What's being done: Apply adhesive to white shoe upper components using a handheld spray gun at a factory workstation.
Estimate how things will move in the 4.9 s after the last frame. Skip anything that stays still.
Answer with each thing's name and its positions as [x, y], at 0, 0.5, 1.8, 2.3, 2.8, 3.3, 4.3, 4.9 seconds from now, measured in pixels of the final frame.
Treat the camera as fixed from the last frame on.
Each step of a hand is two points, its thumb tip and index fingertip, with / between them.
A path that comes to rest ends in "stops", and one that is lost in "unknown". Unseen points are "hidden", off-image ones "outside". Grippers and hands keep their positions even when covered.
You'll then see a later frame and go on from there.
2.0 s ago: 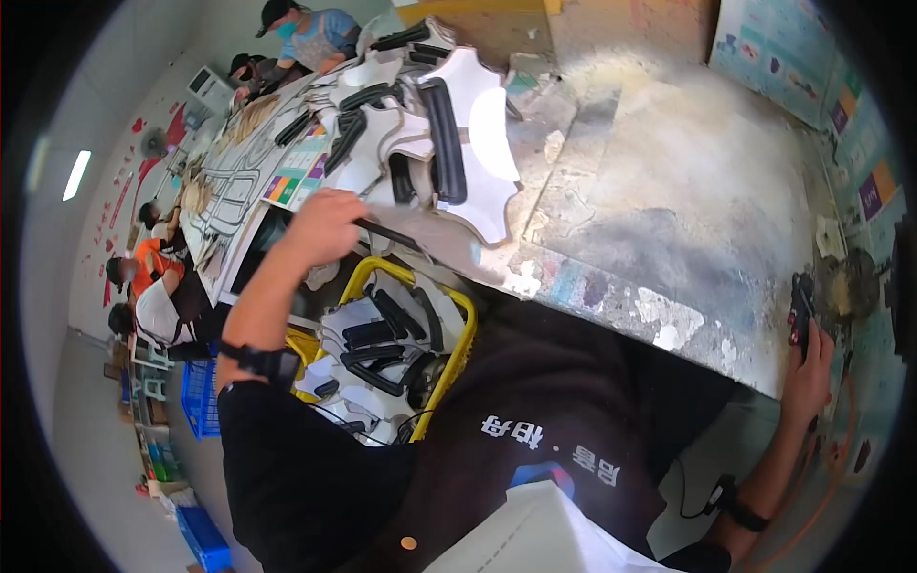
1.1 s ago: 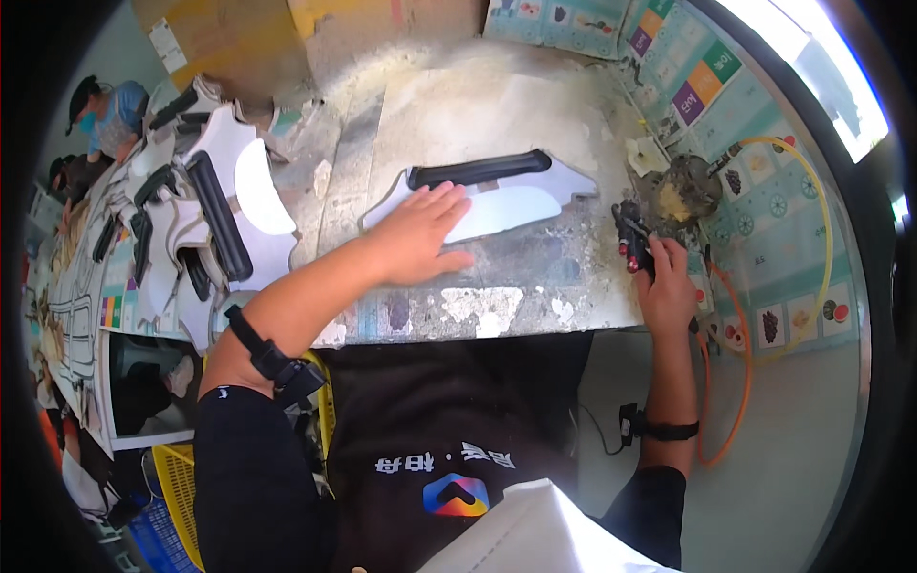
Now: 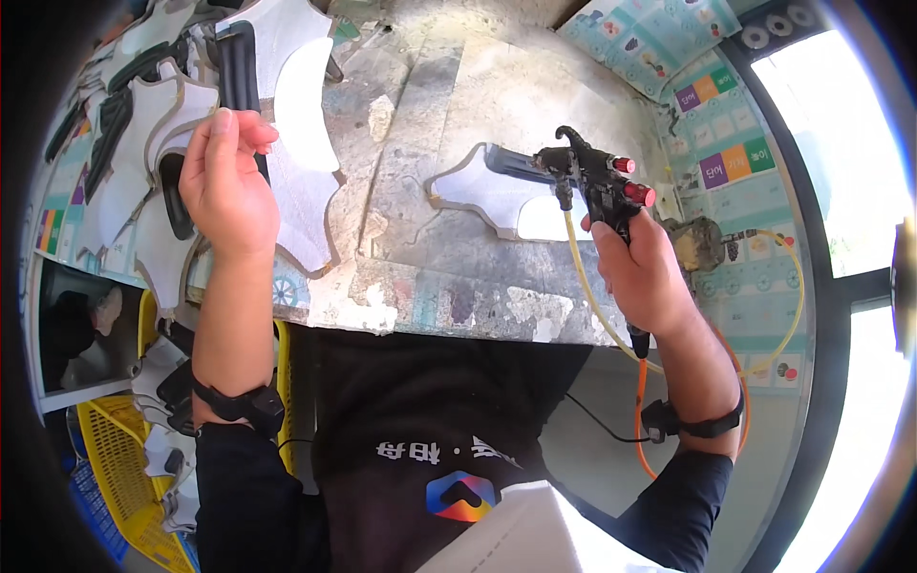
black spray gun with red knobs: [596, 179] [569, 218] [675, 233] [685, 241] [679, 221] [681, 234] [653, 239] [609, 229]
left hand: [222, 120]/[250, 118] [222, 120]/[254, 124] [228, 120]/[256, 125] [235, 120]/[260, 128] [236, 117]/[260, 126] [239, 116]/[263, 126] [246, 116]/[268, 126] [245, 114]/[267, 115]
right hand: [594, 236]/[598, 228] [572, 271]/[562, 273] [667, 260]/[658, 267] [676, 255]/[666, 260] [670, 238]/[659, 244] [671, 255]/[661, 262] [652, 262]/[642, 269] [606, 266]/[595, 281]

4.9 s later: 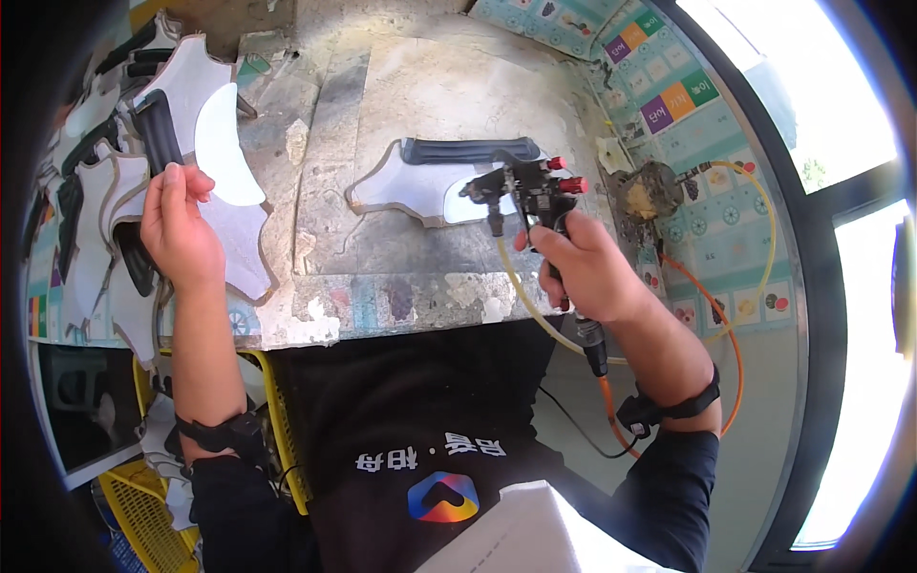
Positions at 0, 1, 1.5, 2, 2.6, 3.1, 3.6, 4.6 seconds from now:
black spray gun with red knobs: [533, 193] [561, 230] [567, 236] [611, 217] [566, 210] [495, 186] [627, 236] [597, 224]
white shoe upper with black padded collar: [451, 179] [451, 179] [451, 179] [451, 179] [451, 179] [451, 179] [474, 179] [464, 171]
left hand: [171, 173]/[191, 169] [165, 174]/[189, 174] [169, 173]/[190, 172] [167, 176]/[191, 176] [172, 172]/[194, 171] [170, 170]/[189, 168] [429, 138]/[430, 133] [446, 141]/[469, 134]
right hand: [538, 231]/[532, 249] [563, 271]/[552, 283] [571, 278]/[558, 289] [609, 248]/[598, 258] [572, 247]/[558, 257] [504, 233]/[497, 246] [626, 262]/[610, 261] [590, 250]/[574, 256]

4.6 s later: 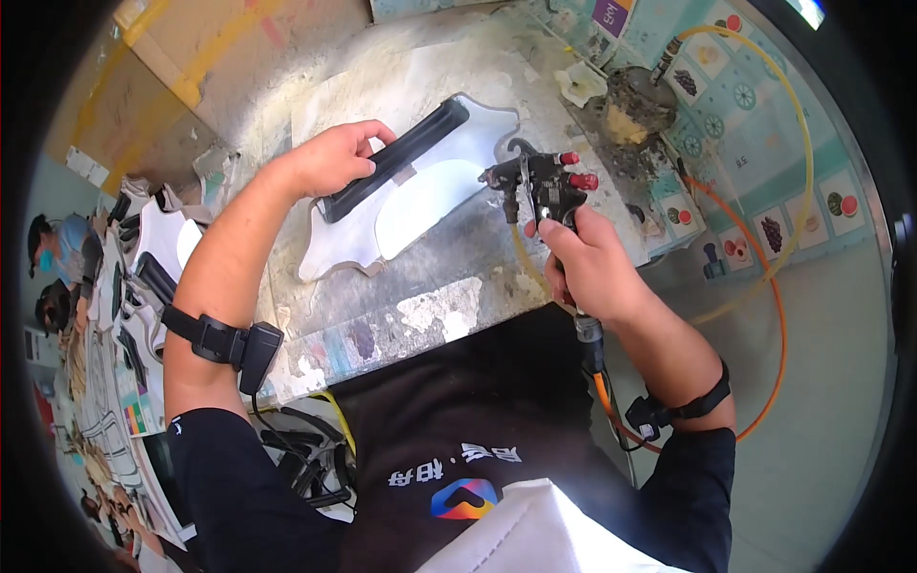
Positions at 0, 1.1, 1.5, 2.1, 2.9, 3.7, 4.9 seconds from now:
black spray gun with red knobs: [546, 186] [576, 161] [567, 170] [564, 172] [559, 173] [563, 177] [377, 186]
white shoe upper with black padded collar: [413, 183] [412, 172] [354, 174] [388, 265] hidden hidden hidden
white shoe upper with black padded collar: [165, 246] [165, 246] [165, 246] [165, 246] [165, 246] [423, 184] [299, 260]
left hand: [367, 172]/[391, 150] [362, 164]/[373, 147] [304, 172]/[319, 147] [342, 269]/[353, 232] [179, 326]/[178, 329] [394, 228]/[385, 186] [173, 273]/[187, 262]
right hand: [544, 223]/[533, 234] [601, 198]/[595, 158] [587, 200]/[596, 166] [585, 200]/[591, 177] [582, 200]/[590, 180] [584, 211]/[591, 177] [397, 229]/[408, 235]

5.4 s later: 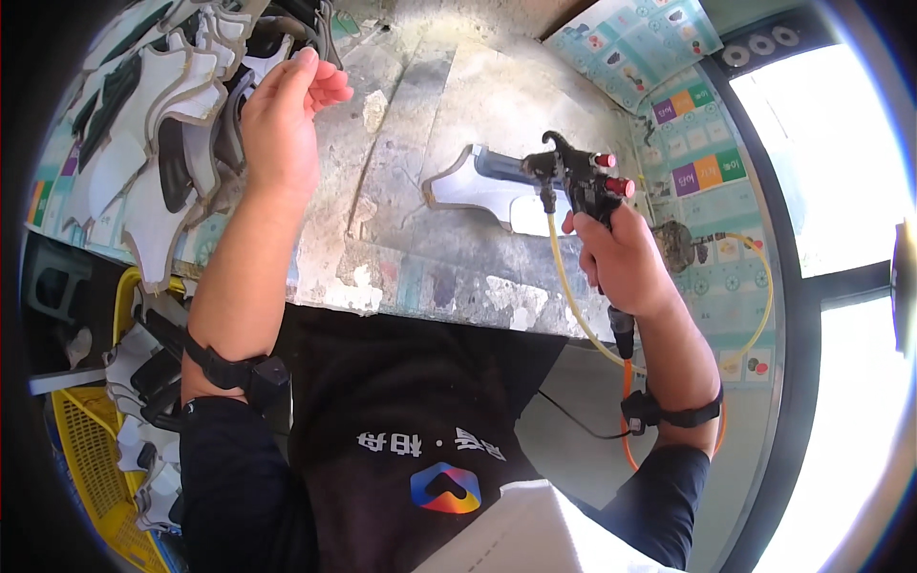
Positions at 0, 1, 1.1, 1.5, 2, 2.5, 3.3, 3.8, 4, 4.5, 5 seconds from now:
black spray gun with red knobs: [583, 179] [566, 208] [569, 206] [606, 212] [640, 221] [663, 239] [653, 199] [657, 224] [658, 223] [621, 227] [589, 222]
left hand: [306, 57]/[325, 65] [311, 61]/[328, 67] [310, 61]/[326, 67] [313, 64]/[330, 75] [313, 68]/[330, 75] [312, 71]/[330, 76] [309, 71]/[324, 74] [316, 72]/[333, 78] [329, 76]/[343, 86] [352, 84]/[362, 97] [349, 83]/[358, 95]
right hand: [582, 215]/[577, 231] [566, 247]/[554, 266] [567, 245]/[556, 263] [600, 241]/[588, 257] [633, 241]/[622, 252] [652, 250]/[643, 258] [645, 211]/[631, 220] [651, 239]/[637, 247] [648, 237]/[642, 248] [611, 254]/[602, 266] [585, 257]/[574, 272]

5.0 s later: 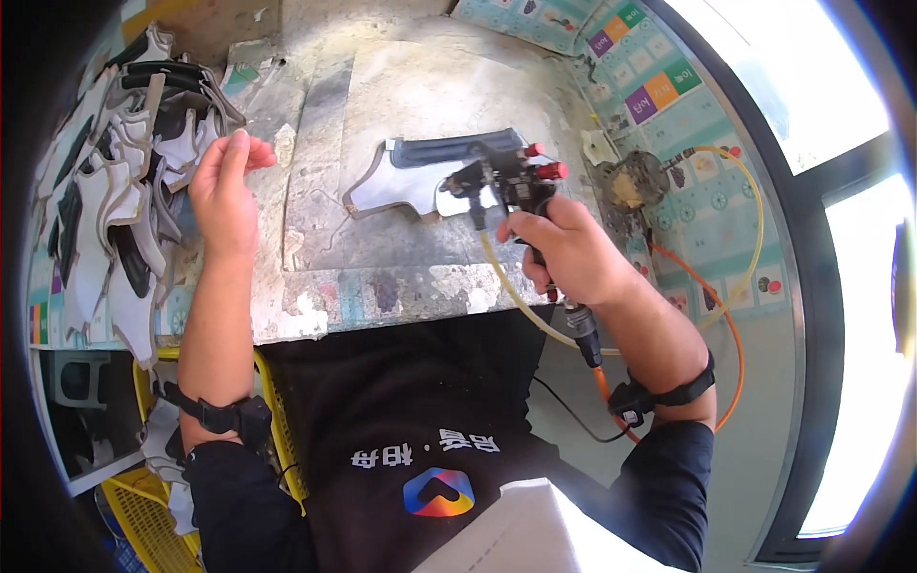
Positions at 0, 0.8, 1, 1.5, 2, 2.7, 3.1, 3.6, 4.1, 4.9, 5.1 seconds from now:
black spray gun with red knobs: [513, 180] [556, 204] [602, 207] [606, 208] [608, 180] [654, 251] [584, 280] [583, 223] [599, 215] [589, 190] [561, 226]
white shoe upper with black padded collar: [433, 176] [433, 176] [433, 176] [433, 176] [433, 176] [501, 148] [428, 221] [412, 219] [437, 197] [421, 158] [427, 157]
left hand: [239, 137]/[254, 142] [239, 139]/[256, 144] [245, 140]/[261, 144] [243, 138]/[260, 145] [323, 148]/[329, 148] [468, 118]/[472, 112] [405, 191]/[417, 176] [384, 197]/[398, 178] [398, 174]/[412, 158] [400, 129]/[411, 117] [405, 127]/[416, 114]
right hand: [518, 219]/[514, 239] [559, 244]/[554, 262] [589, 238]/[583, 250] [590, 236]/[585, 243] [598, 204]/[591, 213] [644, 281]/[627, 274] [589, 311]/[571, 307] [577, 260]/[567, 260] [593, 246]/[575, 245] [577, 224]/[564, 226] [566, 257]/[547, 259]

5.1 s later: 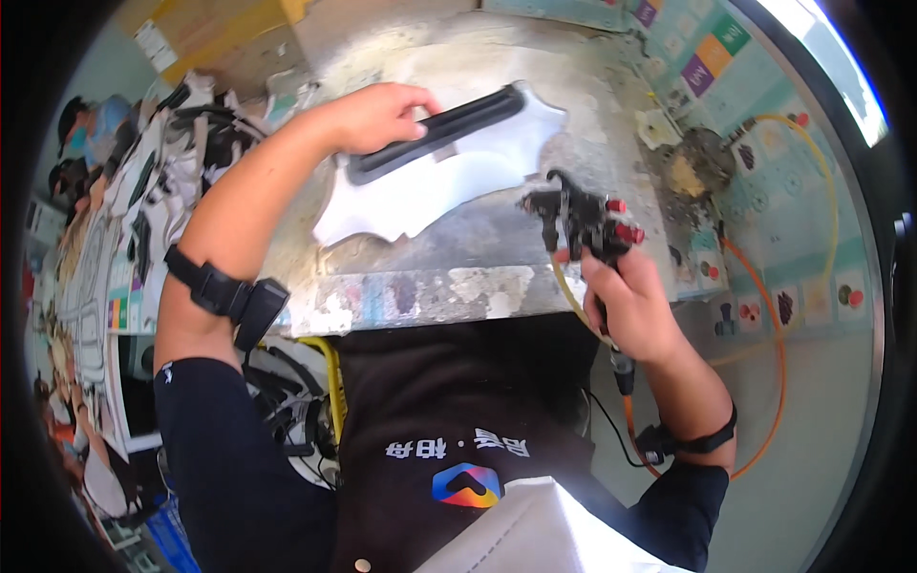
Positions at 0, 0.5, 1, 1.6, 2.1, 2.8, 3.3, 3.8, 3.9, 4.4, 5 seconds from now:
black spray gun with red knobs: [585, 222] [460, 239] [639, 214] [626, 209] [624, 214] [623, 217] [629, 217] [630, 216] [632, 218] [627, 216] [623, 217]
white shoe upper with black padded collar: [444, 160] [447, 158] [455, 136] [43, 265] hidden hidden hidden hidden hidden hidden hidden
stack of white shoe uppers with black collars: [160, 229] [160, 229] [160, 229] [160, 229] [161, 240] [171, 227] [177, 223] [177, 221] [176, 225] [147, 228] [260, 201]
left hand: [419, 133]/[433, 118] [426, 134]/[440, 118] [408, 143]/[412, 127] [105, 285]/[104, 281] [157, 255]/[145, 225] [163, 242]/[158, 186] [164, 230]/[166, 183] [171, 226]/[174, 180] [171, 228]/[173, 183] [133, 216]/[136, 195] [251, 174]/[224, 134]
right hand: [589, 258]/[571, 261] [470, 285]/[465, 284] [648, 249]/[650, 207] [641, 244]/[642, 207] [640, 249]/[640, 212] [641, 254]/[642, 213] [646, 252]/[646, 214] [647, 252]/[647, 216] [648, 251]/[649, 215] [643, 251]/[645, 213] [640, 252]/[644, 214]

